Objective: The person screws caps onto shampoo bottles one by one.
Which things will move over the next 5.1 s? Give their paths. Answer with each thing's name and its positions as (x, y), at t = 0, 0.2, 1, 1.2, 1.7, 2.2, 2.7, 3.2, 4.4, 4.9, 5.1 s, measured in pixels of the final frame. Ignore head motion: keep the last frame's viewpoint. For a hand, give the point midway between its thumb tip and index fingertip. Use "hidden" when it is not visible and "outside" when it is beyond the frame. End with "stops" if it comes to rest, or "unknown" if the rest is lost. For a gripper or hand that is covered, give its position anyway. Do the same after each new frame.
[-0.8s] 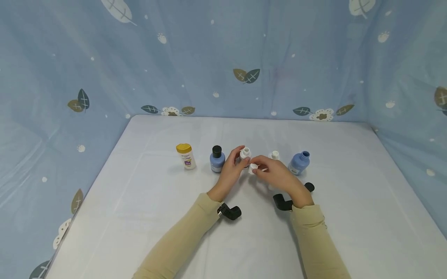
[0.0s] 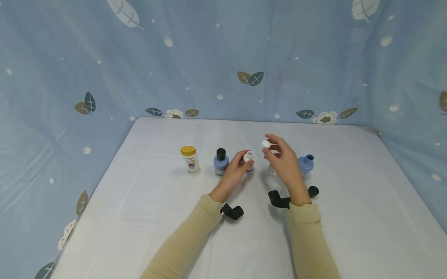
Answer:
small white bottle cap: (266, 145) (263, 144) (250, 152) stops
right hand: (263, 142) (260, 143) (247, 151) stops

